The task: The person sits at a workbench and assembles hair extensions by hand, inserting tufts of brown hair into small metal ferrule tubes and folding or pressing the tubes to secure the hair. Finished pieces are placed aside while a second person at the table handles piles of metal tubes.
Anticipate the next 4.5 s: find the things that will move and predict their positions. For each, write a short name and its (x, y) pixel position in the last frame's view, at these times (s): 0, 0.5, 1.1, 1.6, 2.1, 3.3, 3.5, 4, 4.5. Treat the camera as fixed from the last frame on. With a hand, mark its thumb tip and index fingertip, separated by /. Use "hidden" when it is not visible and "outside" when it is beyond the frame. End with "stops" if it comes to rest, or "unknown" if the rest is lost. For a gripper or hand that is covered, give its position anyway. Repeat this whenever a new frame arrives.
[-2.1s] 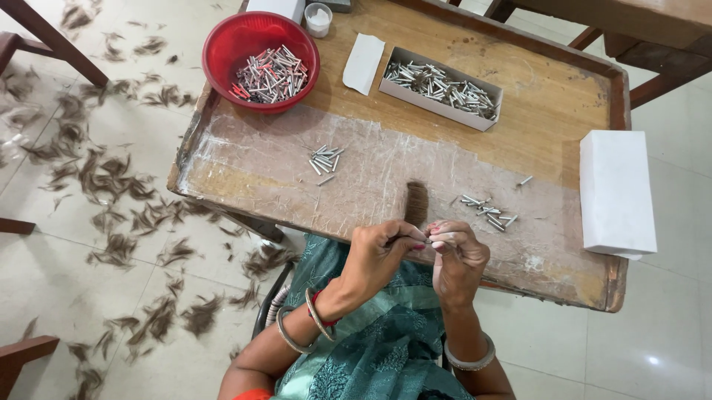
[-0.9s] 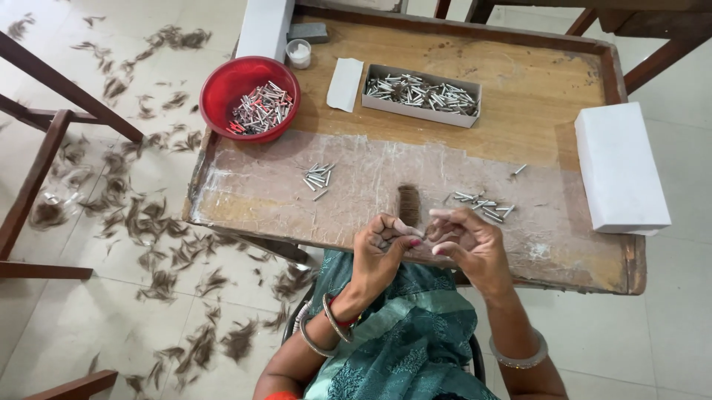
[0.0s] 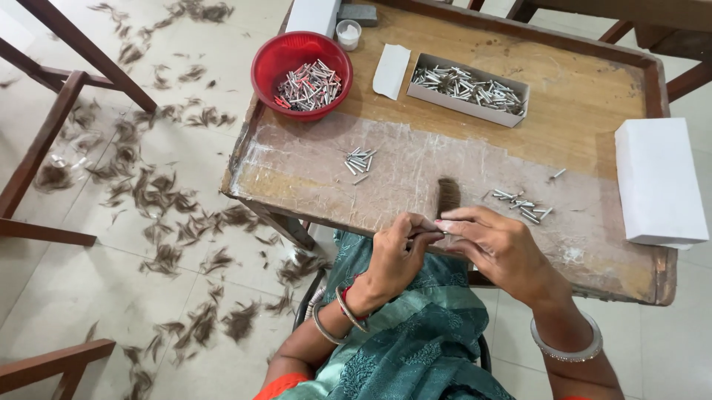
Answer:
small silver metal ferrule: (442, 229) (465, 239) (537, 271) (537, 268) (530, 267) (500, 154) stops
left hand: (430, 231)/(424, 224) (465, 238)/(466, 231) (544, 271)/(551, 263) (535, 265)/(546, 257) (532, 261)/(543, 258) (339, 178)/(321, 177) (336, 178)/(320, 179) stops
right hand: (458, 236)/(446, 225) (492, 241)/(484, 233) (564, 275)/(562, 267) (564, 268)/(569, 263) (553, 268)/(563, 263) (533, 245)/(539, 236) (525, 252)/(529, 240) stops

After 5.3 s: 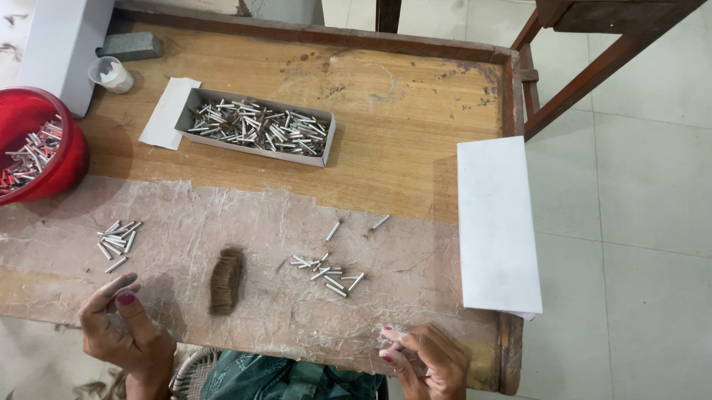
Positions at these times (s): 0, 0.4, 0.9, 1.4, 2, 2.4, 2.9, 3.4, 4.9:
left hand: (123, 294)/(122, 292) (120, 292)/(118, 290) (121, 294)/(122, 292) (125, 292)/(124, 288) (130, 290)/(131, 283) (158, 290)/(153, 276) (144, 322)/(210, 250) (110, 328)/(172, 256) (224, 311)/(221, 289)
right hand: (383, 347)/(388, 329) (382, 349)/(388, 330) (380, 350)/(387, 330) (385, 346)/(389, 327) (388, 337)/(393, 319) (416, 329)/(426, 319) (264, 338)/(285, 252) (251, 354)/(272, 282) (239, 306)/(245, 298)

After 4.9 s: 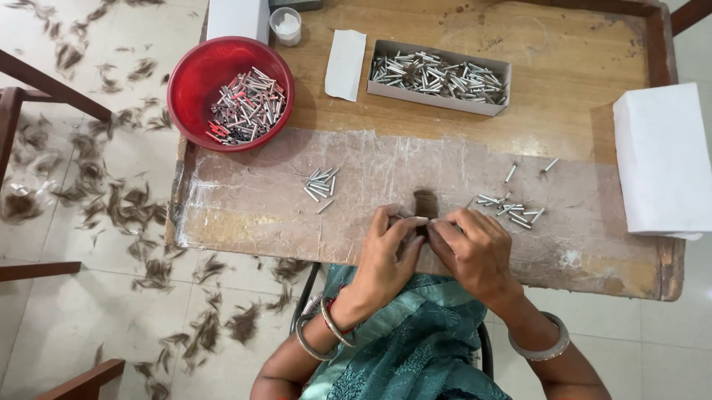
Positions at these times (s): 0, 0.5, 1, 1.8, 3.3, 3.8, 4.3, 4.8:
small silver metal ferrule: (325, 206) (325, 206) (325, 206) (325, 206) (454, 253) (452, 254) (432, 242) (437, 249)
small tuft of brown hair: (425, 229) (426, 232) (444, 257) (428, 237) (455, 237) (446, 243) (441, 235) (447, 242)
left hand: (417, 236)/(418, 216) (417, 235)/(422, 223) (435, 275)/(444, 254) (422, 235)/(425, 237) (436, 260)/(453, 246) (442, 254)/(450, 247) (427, 232)/(433, 232) (436, 246)/(443, 244)
right hand: (431, 232)/(435, 225) (431, 238)/(437, 232) (449, 268)/(461, 270) (434, 250)/(436, 238) (462, 234)/(455, 231) (452, 249)/(446, 232) (443, 241)/(451, 226) (446, 246)/(450, 248)

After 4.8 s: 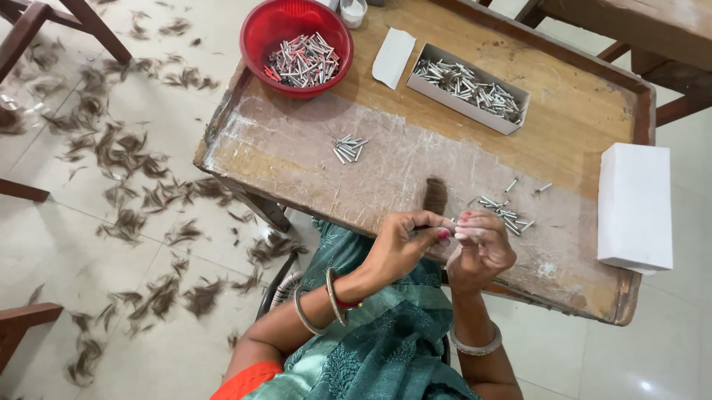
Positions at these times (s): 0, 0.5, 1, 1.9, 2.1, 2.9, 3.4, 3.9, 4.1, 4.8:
small silver metal ferrule: (449, 226) (444, 233) (445, 236) (439, 230) (433, 228) (421, 210) (419, 215) (435, 223) (435, 228) (451, 229)
left hand: (442, 231)/(448, 231) (435, 234)/(444, 227) (432, 236)/(442, 229) (429, 231)/(434, 227) (429, 229)/(431, 226) (418, 213)/(408, 208) (410, 216)/(399, 208) (419, 224)/(408, 213) (419, 228)/(410, 213) (421, 234)/(424, 223)
right hand: (454, 229)/(456, 233) (464, 238)/(461, 237) (458, 239)/(460, 238) (451, 228)/(447, 227) (444, 228)/(444, 224) (433, 217)/(434, 201) (449, 229)/(426, 217) (443, 229)/(430, 221) (448, 231)/(433, 223) (460, 227)/(450, 220)

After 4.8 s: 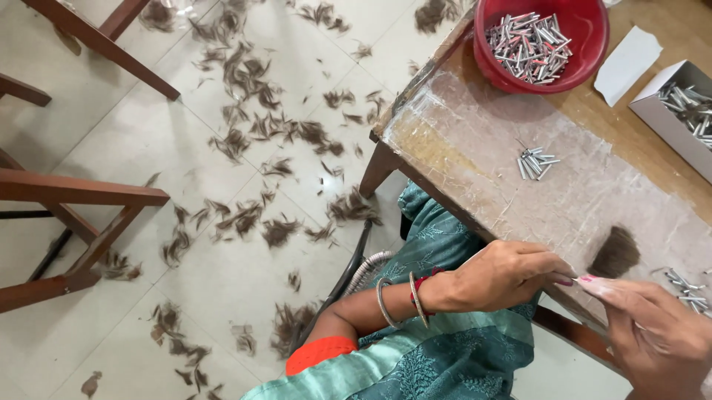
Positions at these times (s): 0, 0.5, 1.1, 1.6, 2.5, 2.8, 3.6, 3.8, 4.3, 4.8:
small silver metal ferrule: (576, 279) (548, 286) (603, 283) (689, 259) stops
small tuft of brown hair: hidden hidden hidden hidden hidden hidden hidden (568, 257) (564, 257) (585, 286)
left hand: (558, 283)/(569, 272) (560, 292)/(569, 290) (589, 282)/(604, 268) (588, 241)/(593, 203) (553, 217)/(563, 179) (546, 216)/(561, 179) (554, 220)/(564, 185) (576, 249)/(586, 230) (556, 260)/(568, 251) (577, 291)/(601, 278)
right hand: (610, 291)/(601, 280) (602, 317)/(604, 309) (656, 319)/(668, 317) (683, 310)/(650, 249) (572, 283)/(578, 280) (581, 281)/(592, 273) (572, 261)/(580, 259) (569, 262)/(577, 262) (567, 266)/(581, 263) (585, 294)/(581, 294)

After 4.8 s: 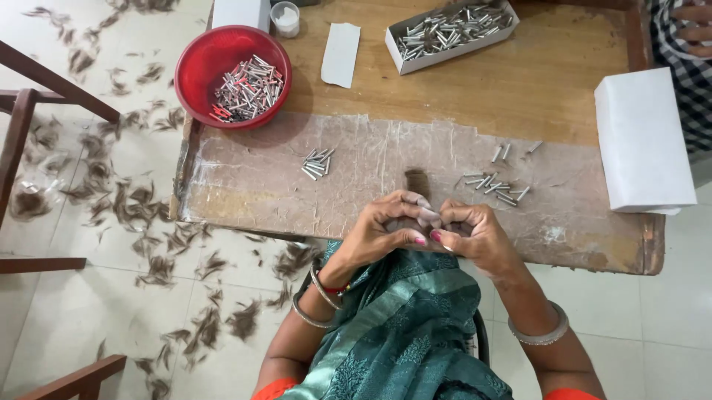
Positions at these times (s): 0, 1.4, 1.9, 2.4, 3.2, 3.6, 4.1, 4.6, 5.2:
small silver metal ferrule: hidden hidden hidden (305, 166) (387, 217) (437, 239) (440, 228) (429, 228) (431, 239)
small tuft of brown hair: (429, 230) (431, 215) (448, 222) (478, 228) (458, 229) (448, 239) (450, 230) (433, 231) (439, 235)
left hand: (422, 239)/(430, 218) (423, 213)/(425, 215) (440, 217)/(447, 217) (296, 186)/(306, 178) (378, 225)/(377, 211) (427, 262)/(441, 244) (438, 239)/(441, 229) (424, 228)/(430, 230) (421, 242)/(421, 229)
right hand: (436, 236)/(439, 235) (445, 224)/(450, 212) (457, 215)/(451, 216) (480, 217)/(484, 221) (469, 231)/(472, 231) (451, 245)/(447, 229) (454, 234)/(447, 220) (431, 235)/(437, 226) (450, 234)/(458, 239)

